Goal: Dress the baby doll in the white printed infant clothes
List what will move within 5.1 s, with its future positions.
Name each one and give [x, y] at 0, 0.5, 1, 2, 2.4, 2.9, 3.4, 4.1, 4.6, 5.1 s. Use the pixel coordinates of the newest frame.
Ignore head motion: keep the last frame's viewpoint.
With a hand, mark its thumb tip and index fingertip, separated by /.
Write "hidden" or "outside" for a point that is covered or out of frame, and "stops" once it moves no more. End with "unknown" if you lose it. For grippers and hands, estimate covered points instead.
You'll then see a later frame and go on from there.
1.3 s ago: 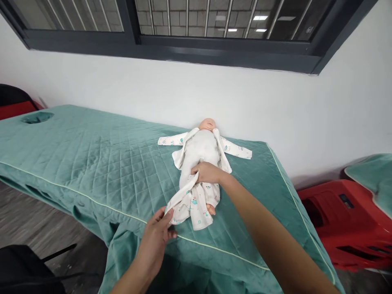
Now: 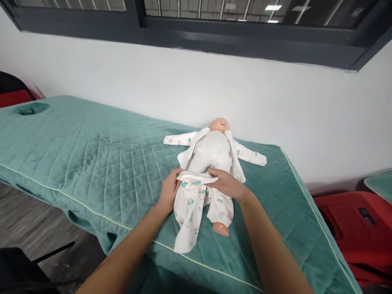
white printed baby pants: [201, 200] [204, 192] [204, 187] [208, 187] stops
left hand: [183, 177]/[184, 173] [188, 163]/[192, 160] [195, 159]/[195, 155] [190, 162]/[191, 160] [191, 161]/[192, 159] [190, 149]/[189, 147] [170, 145]/[169, 144] [164, 152]/[163, 150] [169, 156]/[171, 151] [178, 156]/[181, 153]
right hand: [203, 182]/[209, 182] [204, 174]/[210, 176] [206, 171]/[213, 173] [224, 161]/[226, 163] [225, 160]/[228, 167] [227, 163]/[229, 169] [234, 163]/[234, 163] [233, 165]/[235, 158] [239, 164]/[240, 159] [254, 177]/[257, 167]

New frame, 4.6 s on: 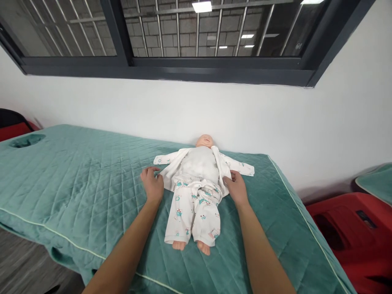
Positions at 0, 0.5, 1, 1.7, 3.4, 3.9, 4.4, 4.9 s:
left hand: [158, 176]/[160, 170] [166, 175]/[169, 172] [181, 173]/[182, 173] [183, 178]/[182, 178] unknown
right hand: [226, 177]/[227, 171] [243, 189]/[245, 179] [213, 181]/[213, 181] [206, 192]/[214, 190] [218, 179]/[218, 178] [214, 179]/[213, 174] [214, 177]/[211, 175] [218, 177]/[215, 175]

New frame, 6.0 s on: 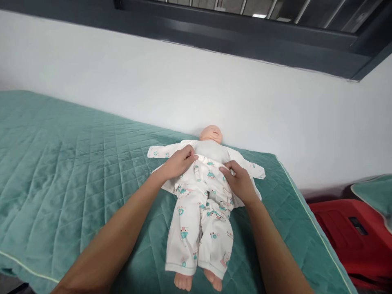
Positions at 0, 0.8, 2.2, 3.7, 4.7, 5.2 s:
left hand: [198, 157]/[192, 160] [188, 158]/[187, 160] [187, 167]/[190, 166] [193, 164]/[201, 158] [203, 160]/[201, 160] [195, 159]/[197, 159]
right hand: [221, 168]/[227, 173] [230, 162]/[233, 166] [225, 173]/[221, 170] [222, 171]/[218, 159] unknown

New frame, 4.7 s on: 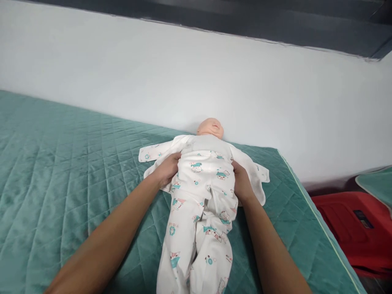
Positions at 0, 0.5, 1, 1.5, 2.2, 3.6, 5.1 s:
white printed baby pants: [202, 211] [202, 210] [200, 209] [201, 212] [200, 213] [201, 196] [198, 200]
left hand: [197, 162]/[197, 161] [190, 161]/[193, 159] [181, 151]/[184, 149] [193, 159]/[193, 158] [196, 162]/[190, 164] [191, 137]/[189, 140] [169, 172]/[174, 159]

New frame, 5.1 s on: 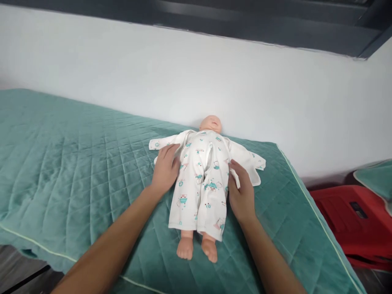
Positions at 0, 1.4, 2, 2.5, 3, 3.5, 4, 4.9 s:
white printed baby pants: [202, 180] [202, 181] [203, 177] [207, 185] [204, 191] [202, 183] [201, 188] [204, 185]
left hand: [177, 156]/[182, 146] [163, 241]/[170, 235] [201, 228]/[207, 224] [204, 251]/[211, 248] [165, 254]/[170, 238] [170, 230]/[173, 230] [160, 250]/[165, 244] [160, 219]/[164, 218]
right hand: [230, 174]/[228, 163] [200, 246]/[190, 241] [217, 236]/[215, 226] [235, 268]/[221, 255] [221, 272]/[216, 257] [192, 236]/[186, 235] [193, 256]/[185, 262] [212, 255]/[209, 256]

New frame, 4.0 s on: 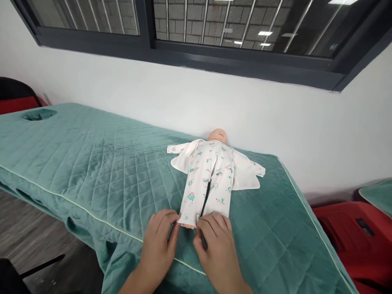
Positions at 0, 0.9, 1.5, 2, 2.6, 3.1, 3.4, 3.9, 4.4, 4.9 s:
left hand: [177, 223]/[181, 220] [176, 205]/[178, 206] [189, 185]/[194, 177] [198, 187]/[203, 182] [195, 179]/[196, 180] [190, 183]/[198, 182] [183, 170]/[183, 168] [172, 158]/[171, 160] stops
right hand: [201, 229]/[196, 232] [216, 233]/[213, 233] [243, 216]/[241, 212] [231, 190]/[226, 189] [235, 196]/[230, 196] [234, 198]/[230, 200] [245, 190]/[242, 189] [258, 182]/[262, 186] [248, 163]/[248, 157] [229, 183]/[228, 176]

